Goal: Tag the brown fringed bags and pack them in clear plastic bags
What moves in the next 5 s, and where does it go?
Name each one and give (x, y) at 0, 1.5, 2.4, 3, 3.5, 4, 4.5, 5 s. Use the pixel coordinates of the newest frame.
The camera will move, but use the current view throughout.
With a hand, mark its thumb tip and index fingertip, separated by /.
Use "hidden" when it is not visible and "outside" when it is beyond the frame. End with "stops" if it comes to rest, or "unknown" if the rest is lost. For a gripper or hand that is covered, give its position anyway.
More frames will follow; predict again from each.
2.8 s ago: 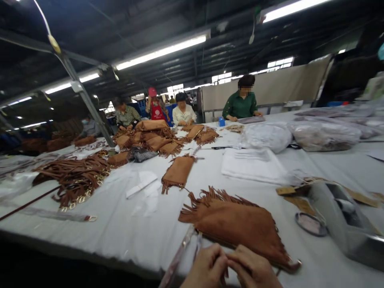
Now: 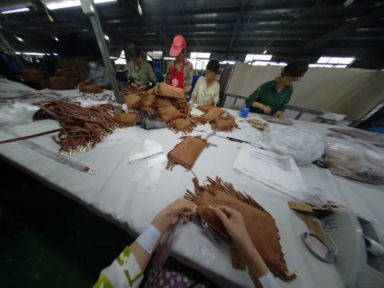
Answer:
brown paper hang tag: (238, 257) (225, 252) (226, 256) (227, 256) (228, 256) (228, 259) (229, 257) (226, 250)
right hand: (214, 209)/(212, 213) (198, 207)/(197, 215) (200, 211)/(197, 216) (204, 213)/(199, 211) (206, 209)/(203, 212) (204, 210)/(203, 214) (204, 211)/(203, 217) (201, 214)/(200, 219)

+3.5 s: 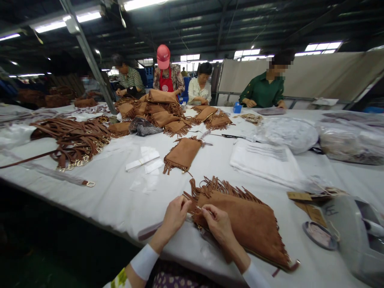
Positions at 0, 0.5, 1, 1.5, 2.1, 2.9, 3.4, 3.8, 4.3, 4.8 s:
brown paper hang tag: (227, 254) (227, 256) (226, 254) (222, 247) (213, 241) (215, 237) (216, 236) (214, 236) (203, 225) hidden
left hand: (191, 203)/(189, 211) (194, 220)/(192, 219) (192, 214)/(192, 220) (192, 221)/(192, 221) (191, 203)/(189, 206) (200, 203)/(197, 205) (197, 206)/(195, 211) (193, 201)/(192, 207) (191, 204)/(190, 199) (197, 202)/(199, 196)
right hand: (202, 209)/(200, 212) (201, 210)/(201, 215) (201, 212)/(201, 217) (198, 215)/(198, 220) (197, 211)/(195, 215) (197, 203)/(196, 209) (197, 204)/(198, 210) (199, 206)/(198, 210) (208, 226)/(201, 223) (199, 206)/(193, 200)

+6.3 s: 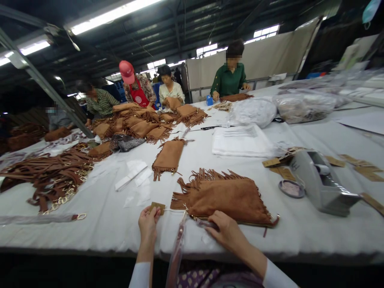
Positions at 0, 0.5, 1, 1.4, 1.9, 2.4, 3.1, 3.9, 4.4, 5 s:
brown fringed bag: (224, 199) (221, 201) (223, 201) (225, 195) (217, 210) (218, 218) (227, 237) (246, 204) (228, 207) (226, 202)
brown paper hang tag: (158, 208) (166, 211) (166, 211) (166, 211) (170, 209) (169, 218) (166, 230) hidden hidden (209, 197)
left hand: (156, 206)/(151, 206) (187, 213)/(186, 225) (193, 208)/(192, 210) (201, 196)/(199, 197) (188, 216)/(187, 224) (178, 216)/(178, 210) (193, 231)/(191, 220) (152, 185)/(159, 178) (189, 200)/(180, 181) (212, 200)/(206, 186)
right hand: (207, 225)/(209, 225) (252, 218)/(249, 218) (273, 208)/(275, 207) (284, 226)/(268, 241) (260, 209)/(255, 207) (248, 216)/(243, 217) (254, 222)/(253, 224) unknown

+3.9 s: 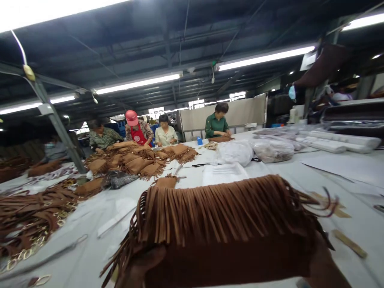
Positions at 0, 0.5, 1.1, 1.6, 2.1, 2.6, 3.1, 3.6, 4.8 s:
brown fringed bag: (225, 240) (213, 248) (214, 246) (216, 242) (213, 245) (214, 251) (210, 248) stops
brown paper hang tag: hidden hidden (197, 240) (199, 249) (202, 260) stops
left hand: (141, 221)/(147, 215) (175, 242)/(167, 220) (200, 244)/(194, 227) (204, 256)/(208, 237) (196, 254)/(193, 238) (185, 261)/(180, 247) (181, 258)/(177, 249) (169, 258)/(171, 250) outside

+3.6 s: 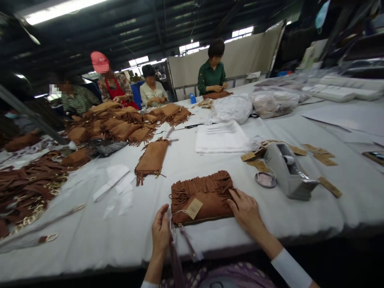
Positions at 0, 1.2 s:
left hand: (165, 212)/(167, 205) (180, 255)/(178, 251)
right hand: (231, 198)/(230, 189) (235, 214)/(226, 196)

